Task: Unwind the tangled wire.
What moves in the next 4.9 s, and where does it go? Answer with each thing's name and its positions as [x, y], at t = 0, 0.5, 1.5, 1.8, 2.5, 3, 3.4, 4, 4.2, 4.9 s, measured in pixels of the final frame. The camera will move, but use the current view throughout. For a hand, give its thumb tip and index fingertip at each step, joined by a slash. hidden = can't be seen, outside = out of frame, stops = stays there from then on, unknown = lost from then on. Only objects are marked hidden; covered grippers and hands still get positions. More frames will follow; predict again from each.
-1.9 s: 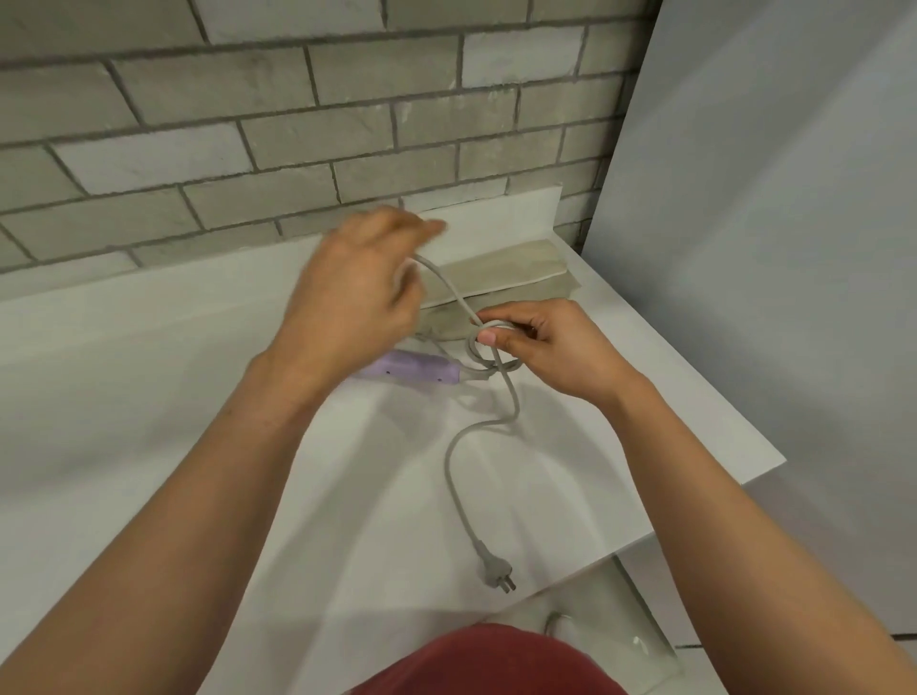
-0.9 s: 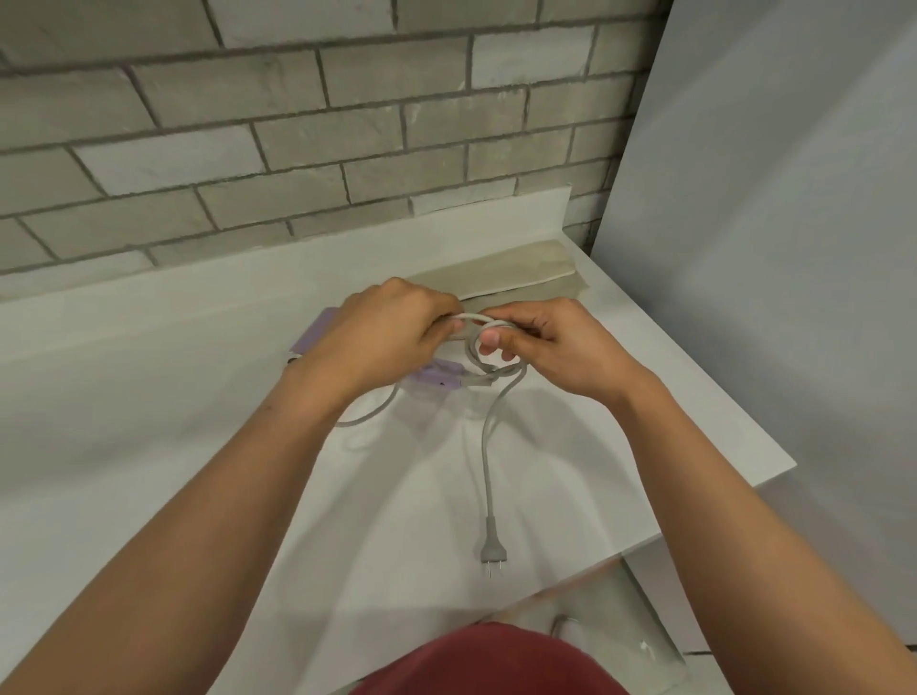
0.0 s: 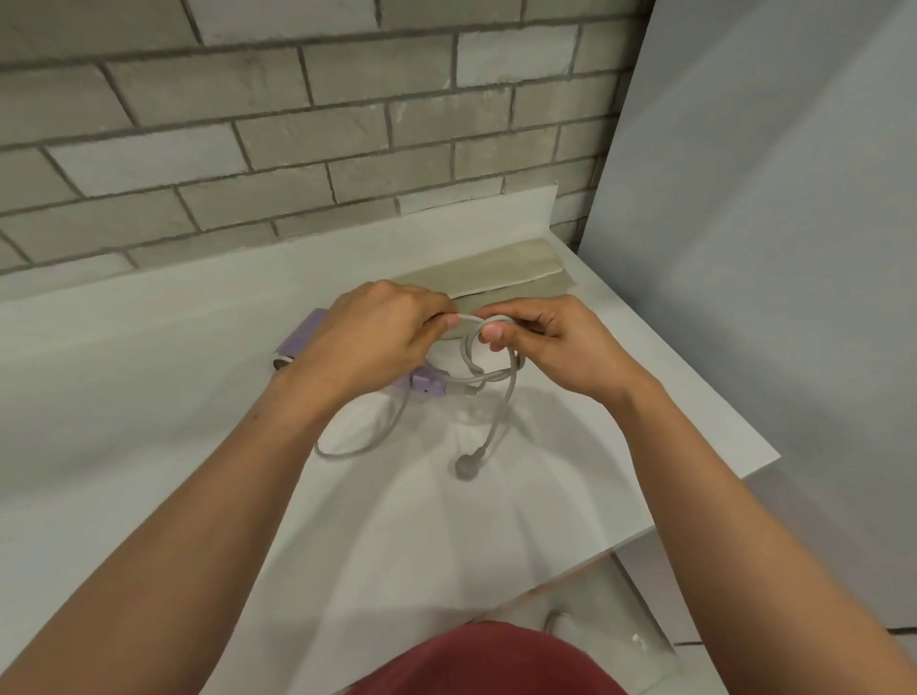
grey power cord with plug: [476, 375] [474, 377] [466, 386] [475, 381] [490, 428] [489, 424] [513, 409] [514, 396] [512, 392] [524, 384]
purple hair dryer: [318, 341] [318, 341] [318, 341] [318, 341] [318, 341] [318, 341] [337, 348] stops
left hand: [452, 311]/[447, 321] [413, 289]/[419, 236] [419, 303]/[413, 316] [348, 305]/[358, 304] [492, 440]/[470, 440] [449, 331]/[457, 322] [509, 384]/[520, 369] [515, 363]/[509, 351] [507, 357]/[513, 336] [525, 333]/[513, 353]
right hand: [485, 326]/[473, 320] [493, 332]/[479, 336] [496, 338]/[480, 337] [526, 338]/[515, 336] [520, 337]/[506, 322] [524, 355]/[509, 343] [552, 350]/[533, 352] [513, 332]/[505, 323] [509, 323]/[512, 317] [536, 292]/[521, 259]

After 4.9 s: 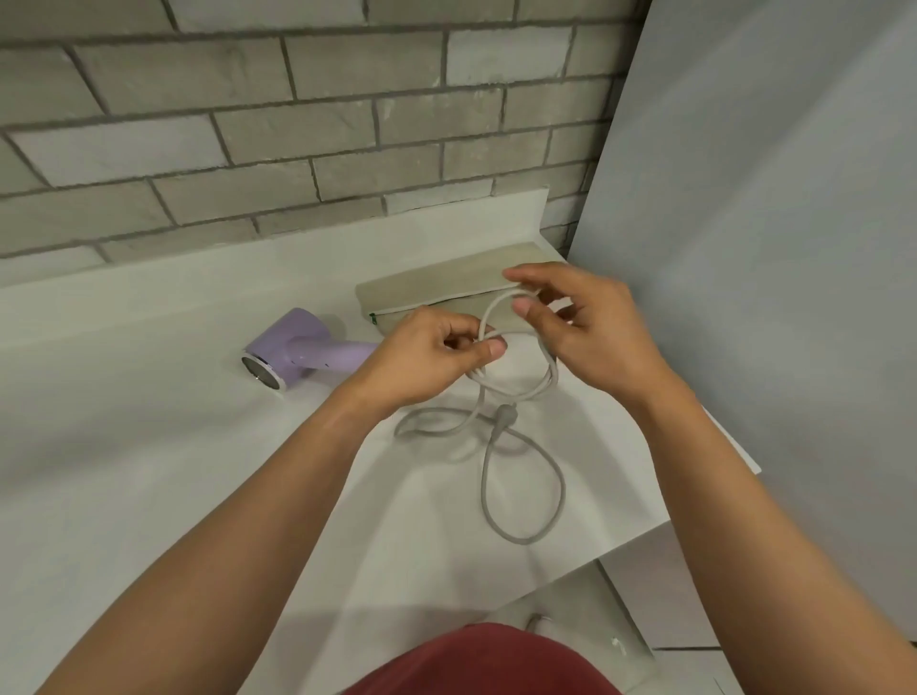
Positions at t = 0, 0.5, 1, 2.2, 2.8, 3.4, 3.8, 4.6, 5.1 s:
grey power cord with plug: [504, 397] [517, 403] [515, 404] [508, 412] [512, 409] [523, 394] [511, 402] [507, 405] [494, 400]
left hand: [507, 344]/[494, 365] [519, 374]/[507, 370] [503, 363]/[497, 363] [490, 372]/[460, 397] [506, 381]/[479, 390] [490, 359]/[478, 370] [489, 367]/[473, 371] [473, 363]/[465, 382] [475, 378]/[450, 397]
right hand: [519, 302]/[504, 268] [530, 265]/[525, 271] [549, 280]/[541, 282] [527, 287]/[516, 285] [522, 255]/[519, 253] [573, 282]/[548, 248] [473, 336]/[465, 339] [552, 324]/[502, 284] [526, 274]/[517, 266]

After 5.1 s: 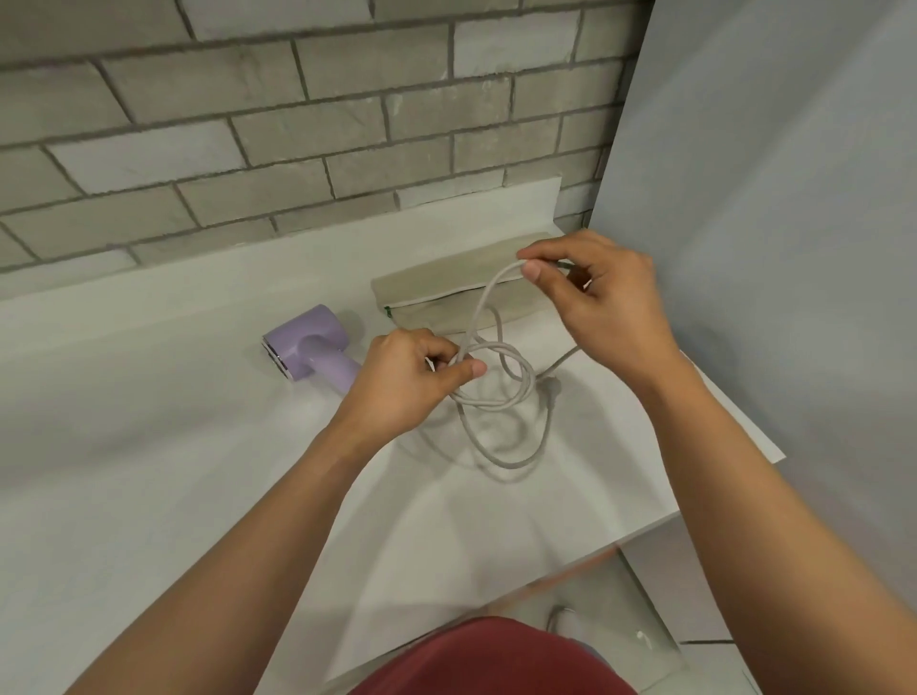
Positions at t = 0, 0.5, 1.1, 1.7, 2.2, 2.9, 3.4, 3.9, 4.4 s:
grey power cord with plug: [502, 384] [491, 396] [513, 353] [498, 401] [516, 367] [518, 380] [516, 365] [500, 380] [505, 385]
left hand: [483, 364]/[459, 382] [486, 358]/[466, 364] [496, 359]/[473, 379] [480, 359]/[472, 376] [471, 361]/[466, 371] [462, 363]/[473, 373] [449, 355]/[458, 369] [454, 359]/[447, 365] [445, 352]/[451, 355]
right hand: [530, 259]/[521, 251] [489, 327]/[480, 323] [573, 233]/[566, 232] [488, 342]/[470, 328] [617, 226]/[605, 220] [684, 214]/[663, 220] [630, 277]/[619, 287] [609, 331]/[599, 310] [501, 349]/[478, 302]

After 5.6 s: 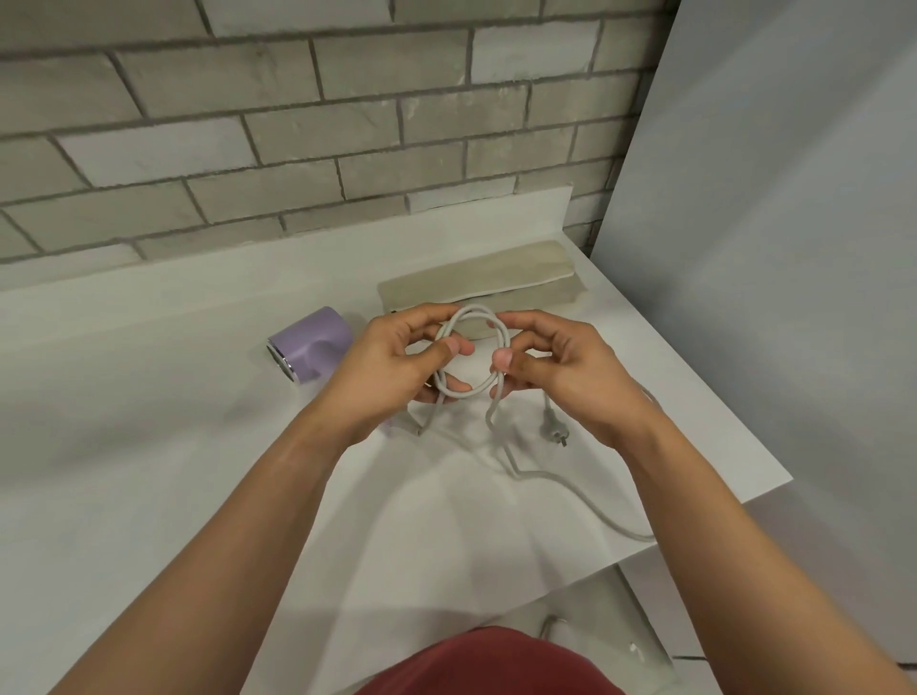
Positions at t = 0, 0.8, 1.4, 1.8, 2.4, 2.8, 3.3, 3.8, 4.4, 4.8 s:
grey power cord with plug: [494, 394] [496, 400] [498, 423] [488, 418] [482, 413] [478, 417] [474, 393] [467, 397] [466, 393] [464, 374]
purple hair dryer: [318, 351] [325, 353] [320, 355] [321, 365] [316, 363] [316, 363] [337, 370] [307, 346] [307, 346] [338, 368]
left hand: [456, 338]/[469, 311] [453, 316]/[454, 335] [459, 368]/[468, 372] [434, 322]/[437, 334] [418, 285]/[412, 298] [462, 352]/[474, 337] [415, 294]/[406, 313] [455, 328]/[450, 322] [460, 341]/[483, 313] [407, 266]/[415, 268]
right hand: [498, 355]/[491, 322] [470, 370]/[479, 353] [472, 388]/[494, 380] [470, 369]/[464, 364] [479, 369]/[469, 381] [468, 373]/[469, 400] [483, 367]/[472, 377] [486, 354]/[476, 367] [481, 359]/[479, 381] [501, 341]/[491, 354]

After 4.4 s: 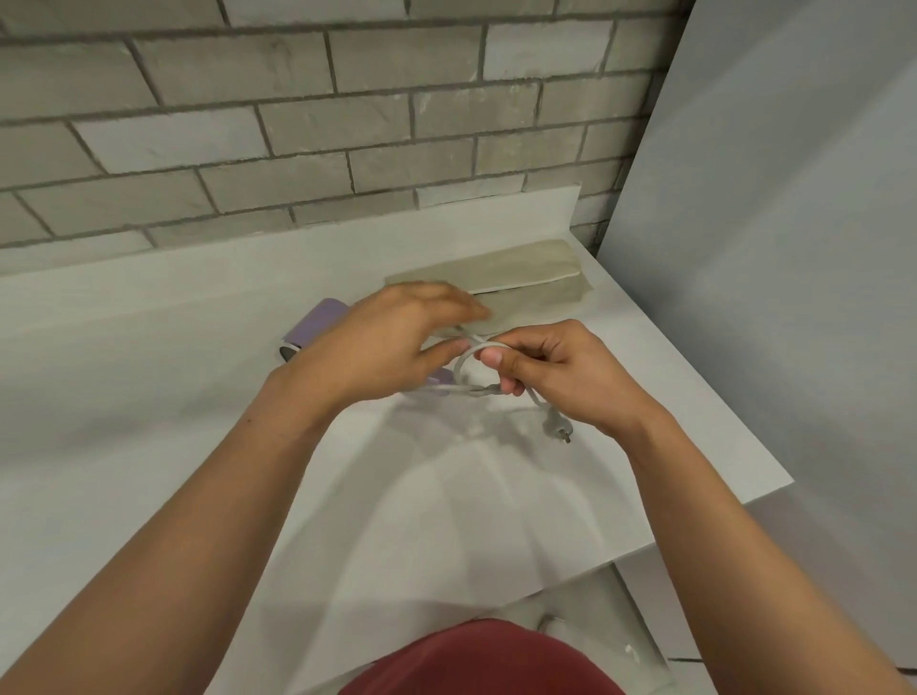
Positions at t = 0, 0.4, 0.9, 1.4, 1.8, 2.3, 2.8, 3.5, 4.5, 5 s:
grey power cord with plug: [473, 384] [470, 366] [476, 380] [479, 366] [483, 357] [488, 377] [489, 369] [480, 347] [471, 340] [475, 367]
purple hair dryer: [318, 332] [349, 354] [347, 339] stops
left hand: [468, 333]/[491, 306] [418, 257]/[426, 259] [476, 332]/[475, 331] [427, 299]/[436, 252] [428, 267]/[426, 274] [475, 329]/[477, 328] [423, 279]/[430, 273] [448, 259]/[461, 282] [395, 249]/[403, 256] [399, 400]/[410, 395]
right hand: [489, 352]/[486, 373] [508, 334]/[498, 346] [496, 341]/[490, 358] [504, 340]/[499, 361] [517, 330]/[513, 357] [506, 337]/[502, 360] [508, 330]/[494, 335] [504, 328]/[485, 324] [516, 320]/[498, 308] [541, 315]/[523, 313]

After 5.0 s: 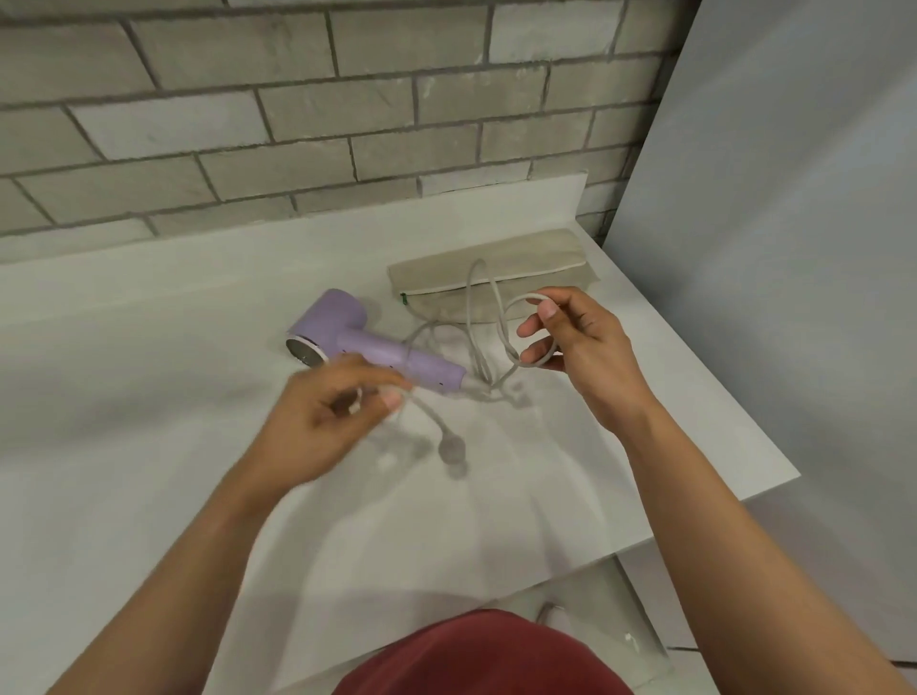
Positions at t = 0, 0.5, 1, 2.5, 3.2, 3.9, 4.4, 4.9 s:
grey power cord with plug: [479, 358] [468, 361] [476, 371] [470, 401] [471, 390] [500, 399] [495, 389] [494, 387]
left hand: [402, 391]/[413, 386] [468, 517]/[479, 506] [501, 366]/[483, 352] [447, 315]/[464, 332] [452, 294]/[455, 301] [508, 322]/[502, 326] [441, 275]/[450, 293] [475, 323]/[503, 284]
right hand: [547, 306]/[528, 304] [547, 310]/[529, 309] [545, 318]/[531, 311] [511, 348]/[511, 342] [512, 344]/[511, 329] [529, 344]/[530, 335] [521, 338]/[516, 306] [513, 336]/[499, 336]

